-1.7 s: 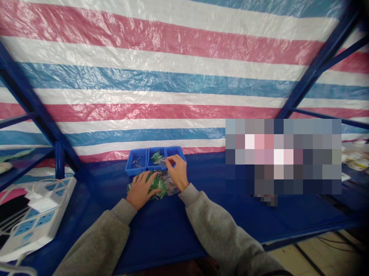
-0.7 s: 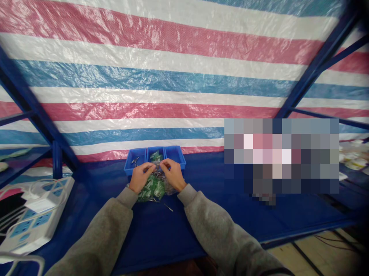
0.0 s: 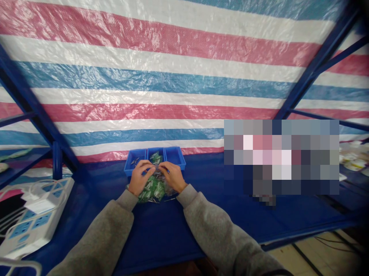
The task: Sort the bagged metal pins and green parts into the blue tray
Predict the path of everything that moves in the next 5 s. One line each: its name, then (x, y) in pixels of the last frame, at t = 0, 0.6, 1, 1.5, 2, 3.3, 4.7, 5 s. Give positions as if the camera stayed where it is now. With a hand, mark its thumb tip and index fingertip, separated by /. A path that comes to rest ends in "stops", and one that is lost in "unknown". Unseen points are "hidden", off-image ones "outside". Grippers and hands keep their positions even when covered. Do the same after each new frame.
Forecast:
left hand: (155, 168)/(156, 169) (155, 169)/(155, 169) (152, 166)/(152, 165) (153, 167)/(151, 160) (152, 167)/(153, 163) (146, 167)/(147, 164) (152, 171)/(152, 171) (150, 169)/(150, 174)
right hand: (160, 168)/(157, 169) (159, 170)/(157, 169) (159, 171)/(156, 169) (160, 171)/(157, 168) (162, 169)/(156, 162) (171, 195)/(172, 191) (158, 170)/(156, 171) (156, 172)/(154, 171)

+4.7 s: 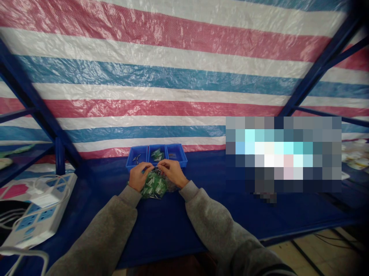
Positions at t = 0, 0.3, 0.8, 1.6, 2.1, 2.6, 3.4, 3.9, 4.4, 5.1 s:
left hand: (153, 167)/(153, 168) (151, 166)/(152, 170) (154, 168)/(154, 167) (153, 168)/(153, 177) (154, 168)/(155, 169) (154, 168)/(154, 169) (153, 168)/(154, 166) (152, 166)/(151, 165) (155, 167)/(154, 165) (155, 168)/(157, 166)
right hand: (159, 167)/(157, 167) (157, 169)/(155, 168) (161, 164)/(160, 168) (158, 167)/(158, 167) (160, 165)/(159, 166) (161, 165)/(159, 168) (163, 162)/(161, 167) (156, 170)/(156, 172) (160, 165)/(159, 172) (165, 161)/(163, 168)

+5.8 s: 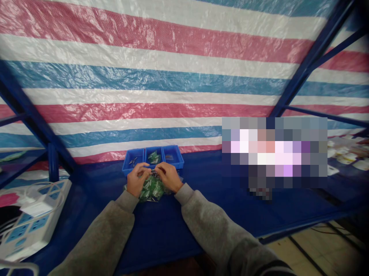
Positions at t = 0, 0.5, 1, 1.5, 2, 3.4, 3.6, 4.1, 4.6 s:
left hand: (150, 171)/(149, 167) (149, 169)/(149, 176) (151, 170)/(150, 169) (151, 170)/(150, 171) (150, 170)/(147, 167) (150, 172)/(151, 170) (147, 169)/(147, 169) (148, 169)/(148, 171) (147, 169)/(150, 166)
right hand: (156, 169)/(155, 172) (155, 170)/(155, 171) (157, 167)/(158, 174) (162, 164)/(162, 175) (153, 172)/(153, 172) (157, 168)/(157, 175) (159, 166)/(159, 174) (160, 164)/(159, 172) (157, 168)/(156, 170)

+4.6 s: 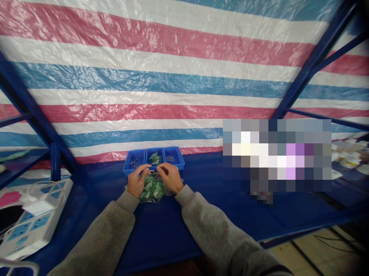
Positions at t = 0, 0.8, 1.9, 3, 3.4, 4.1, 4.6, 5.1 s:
left hand: (148, 170)/(151, 167) (143, 166)/(144, 161) (146, 171)/(149, 169) (145, 168)/(144, 170) (149, 173)/(152, 169) (149, 173)/(150, 171) stops
right hand: (158, 169)/(157, 171) (159, 173)/(159, 174) (154, 179)/(155, 179) (155, 174)/(156, 176) (157, 173)/(157, 174) (157, 169)/(157, 171) stops

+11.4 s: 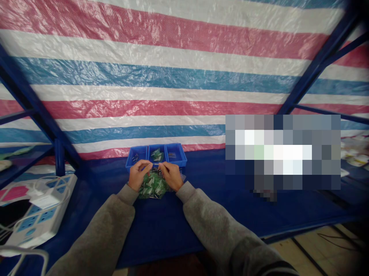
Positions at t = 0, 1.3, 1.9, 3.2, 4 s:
right hand: (161, 165)/(159, 171) (157, 169)/(156, 170) (162, 164)/(161, 167) (156, 170)/(154, 170) (157, 168)/(156, 167)

